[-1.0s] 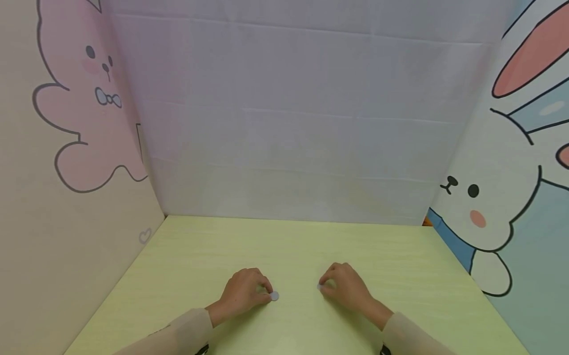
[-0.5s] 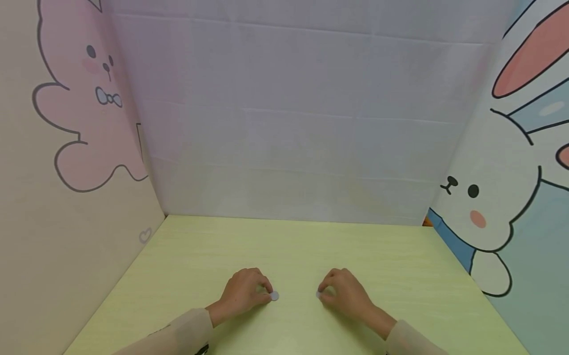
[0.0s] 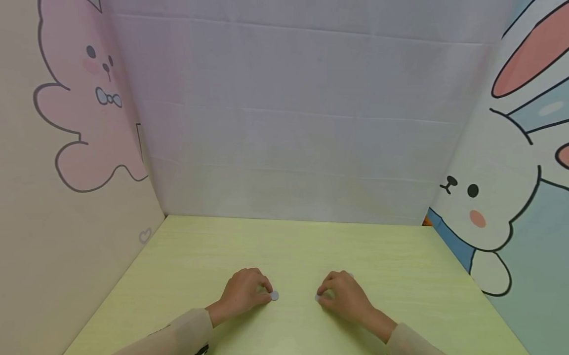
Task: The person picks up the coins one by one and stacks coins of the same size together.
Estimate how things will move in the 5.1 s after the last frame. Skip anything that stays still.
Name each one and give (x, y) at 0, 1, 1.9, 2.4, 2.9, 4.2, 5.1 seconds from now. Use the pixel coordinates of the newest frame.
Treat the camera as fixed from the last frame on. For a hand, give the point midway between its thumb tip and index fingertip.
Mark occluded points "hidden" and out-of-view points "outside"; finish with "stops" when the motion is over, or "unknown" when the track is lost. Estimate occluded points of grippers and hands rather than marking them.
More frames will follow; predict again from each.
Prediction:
left hand: (270, 298) (287, 295) (311, 299) (314, 298) stops
right hand: (316, 299) (316, 298) (318, 299) (318, 298) (317, 299) (350, 277) (348, 278)

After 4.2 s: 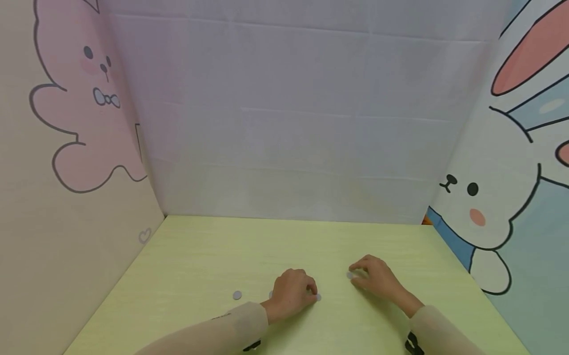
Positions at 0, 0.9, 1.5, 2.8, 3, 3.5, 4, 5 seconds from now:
small silver coin: (351, 275) (350, 276) (347, 280) (321, 295) stops
right hand: (349, 276) (348, 277) (345, 281) (319, 297) stops

